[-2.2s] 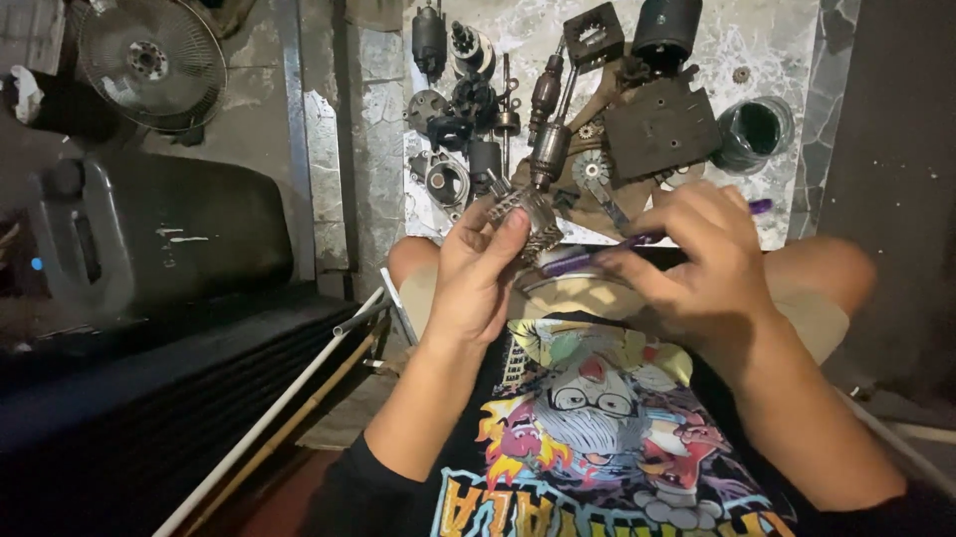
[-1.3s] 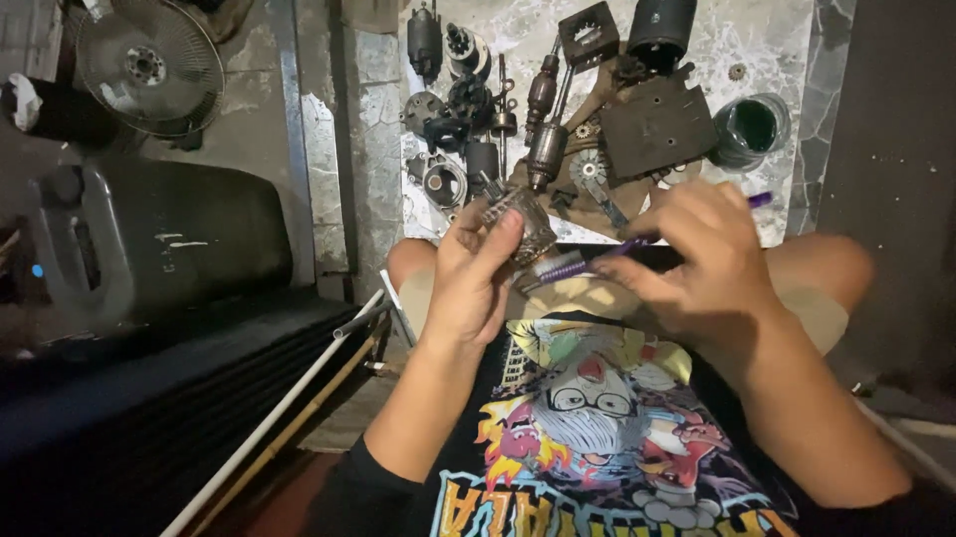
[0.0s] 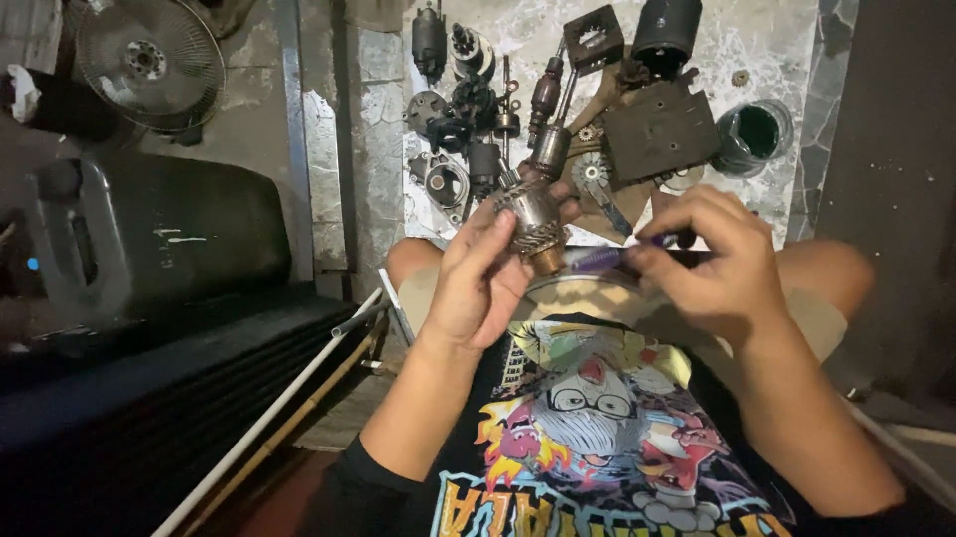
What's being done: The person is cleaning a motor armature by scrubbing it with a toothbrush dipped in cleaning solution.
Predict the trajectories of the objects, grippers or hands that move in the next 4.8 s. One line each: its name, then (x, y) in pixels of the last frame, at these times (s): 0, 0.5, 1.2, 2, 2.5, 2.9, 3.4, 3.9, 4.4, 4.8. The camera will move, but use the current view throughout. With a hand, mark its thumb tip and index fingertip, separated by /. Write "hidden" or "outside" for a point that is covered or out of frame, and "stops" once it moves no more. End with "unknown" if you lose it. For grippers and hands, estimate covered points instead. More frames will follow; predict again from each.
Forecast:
purple toothbrush: (651, 245) (643, 247) (636, 259) (641, 247) (648, 249) (642, 264) (644, 251) (654, 246) (658, 248) (626, 249)
left hand: (504, 215)/(530, 185) (519, 221)/(529, 195) (517, 221)/(531, 196) (502, 215)/(541, 188) (502, 214)/(529, 198) (505, 219)/(533, 201) (514, 225)/(552, 203) (501, 213)/(541, 197) (481, 200)/(526, 190) (496, 210)/(551, 197)
right hand: (627, 251)/(646, 237) (614, 254)/(636, 241) (605, 269)/(627, 252) (613, 259)/(629, 241) (623, 256)/(635, 242) (606, 277)/(631, 259) (612, 265)/(631, 245) (625, 261)/(639, 242) (636, 254)/(646, 252) (593, 259)/(612, 245)

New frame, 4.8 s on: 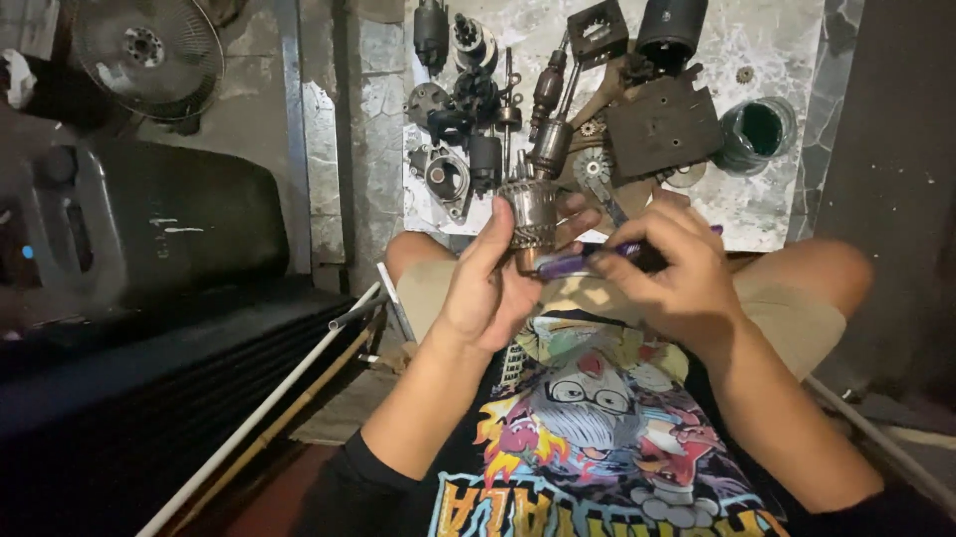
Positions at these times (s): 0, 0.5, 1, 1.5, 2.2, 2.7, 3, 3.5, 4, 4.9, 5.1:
metal motor armature with copper end: (529, 216) (525, 218) (550, 254) (562, 266) (550, 263) (550, 262) (546, 262) stops
purple toothbrush: (627, 249) (636, 248) (680, 226) (652, 234) (685, 202) (651, 228) (652, 226) (667, 217) (641, 227) (658, 223) (662, 227)
left hand: (497, 208)/(553, 196) (486, 201)/(567, 198) (527, 242)/(540, 210) (541, 261)/(551, 229) (518, 243)/(549, 234) (520, 235)/(551, 234) (506, 230)/(565, 245) (516, 224)/(565, 234) (513, 232)/(541, 243) (502, 220)/(555, 248) (492, 221)/(552, 239)
right hand: (594, 258)/(613, 245) (609, 255)/(625, 244) (662, 229)/(668, 234) (633, 234)/(645, 233) (673, 194)/(671, 210) (629, 219)/(635, 227) (634, 221)/(638, 223) (653, 223)/(660, 219) (618, 226)/(629, 229) (644, 217)/(647, 219) (640, 224)/(646, 224)

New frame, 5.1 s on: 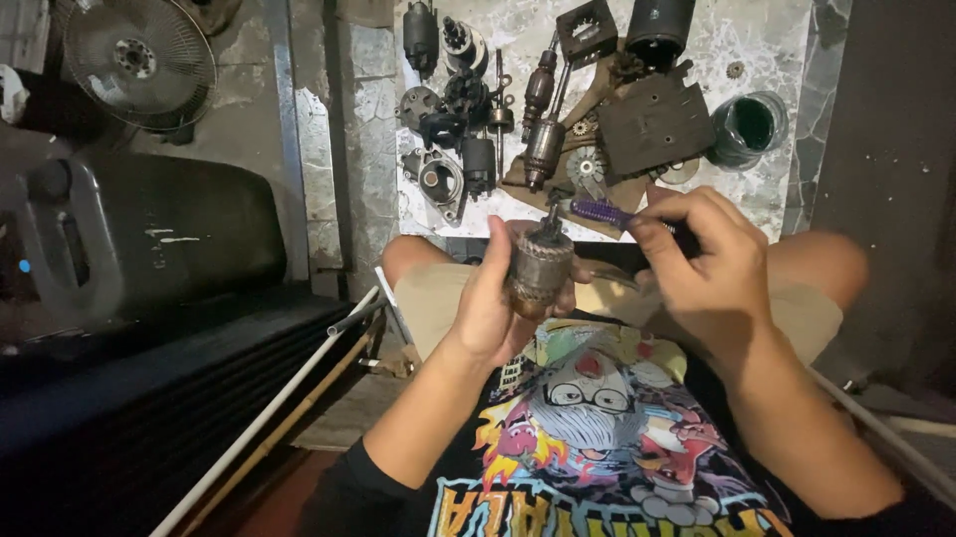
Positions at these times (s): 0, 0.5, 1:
purple toothbrush: (654, 225) (644, 240) (679, 222)
left hand: (484, 223)/(545, 239) (506, 232)/(543, 245) (505, 259)/(554, 231)
right hand: (632, 222)/(639, 222) (623, 230)/(625, 230) (661, 232)/(668, 218)

